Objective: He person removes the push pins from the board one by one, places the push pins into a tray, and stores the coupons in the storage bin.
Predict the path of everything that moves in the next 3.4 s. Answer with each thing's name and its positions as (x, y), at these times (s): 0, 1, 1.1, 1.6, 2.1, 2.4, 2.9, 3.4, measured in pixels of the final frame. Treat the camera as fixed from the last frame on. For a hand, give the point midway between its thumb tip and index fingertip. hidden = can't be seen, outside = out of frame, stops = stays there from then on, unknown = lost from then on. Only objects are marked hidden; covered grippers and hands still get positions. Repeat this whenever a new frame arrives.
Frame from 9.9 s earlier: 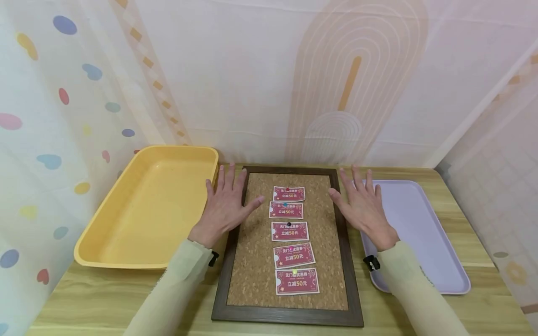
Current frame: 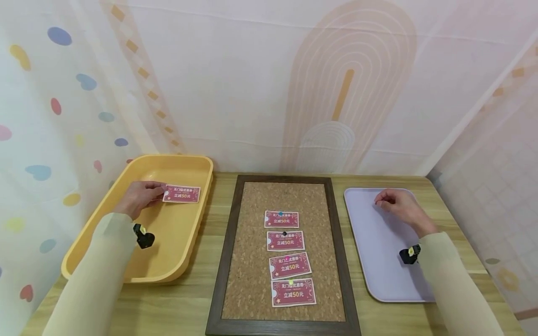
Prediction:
left hand: (156, 187) (156, 192) (157, 193) (158, 186) (181, 180) (203, 186) (240, 202) (257, 206)
right hand: (363, 203) (361, 206) (361, 206) (360, 206) (354, 198) (345, 197) (322, 197) (298, 200)

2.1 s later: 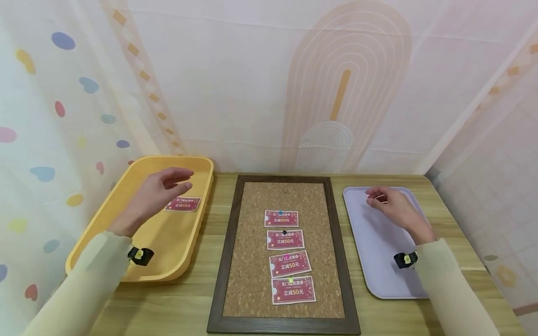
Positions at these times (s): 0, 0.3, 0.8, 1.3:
left hand: (182, 180) (204, 186) (240, 201) (257, 205)
right hand: (353, 197) (343, 196) (321, 196) (297, 199)

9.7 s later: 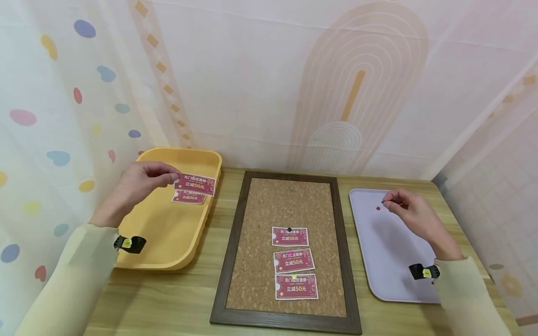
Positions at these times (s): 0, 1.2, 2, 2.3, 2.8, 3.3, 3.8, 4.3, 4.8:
pink coupon: (195, 185) (184, 204) (185, 209) (185, 211) stops
blue push pin: (383, 203) (391, 212) (383, 213) stops
left hand: (168, 175) (158, 194) (161, 200) (162, 200) (160, 200) (160, 187) (176, 178) (198, 183) (225, 197)
right hand: (371, 203) (378, 211) (370, 213) (368, 214) (368, 214) (370, 209) (365, 202) (357, 198) (338, 200)

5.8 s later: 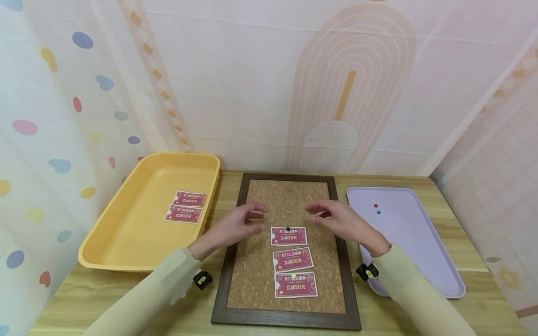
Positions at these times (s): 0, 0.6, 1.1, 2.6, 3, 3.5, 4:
left hand: (255, 218) (259, 220) (261, 226) stops
right hand: (296, 213) (282, 220) (277, 222) (277, 228) stops

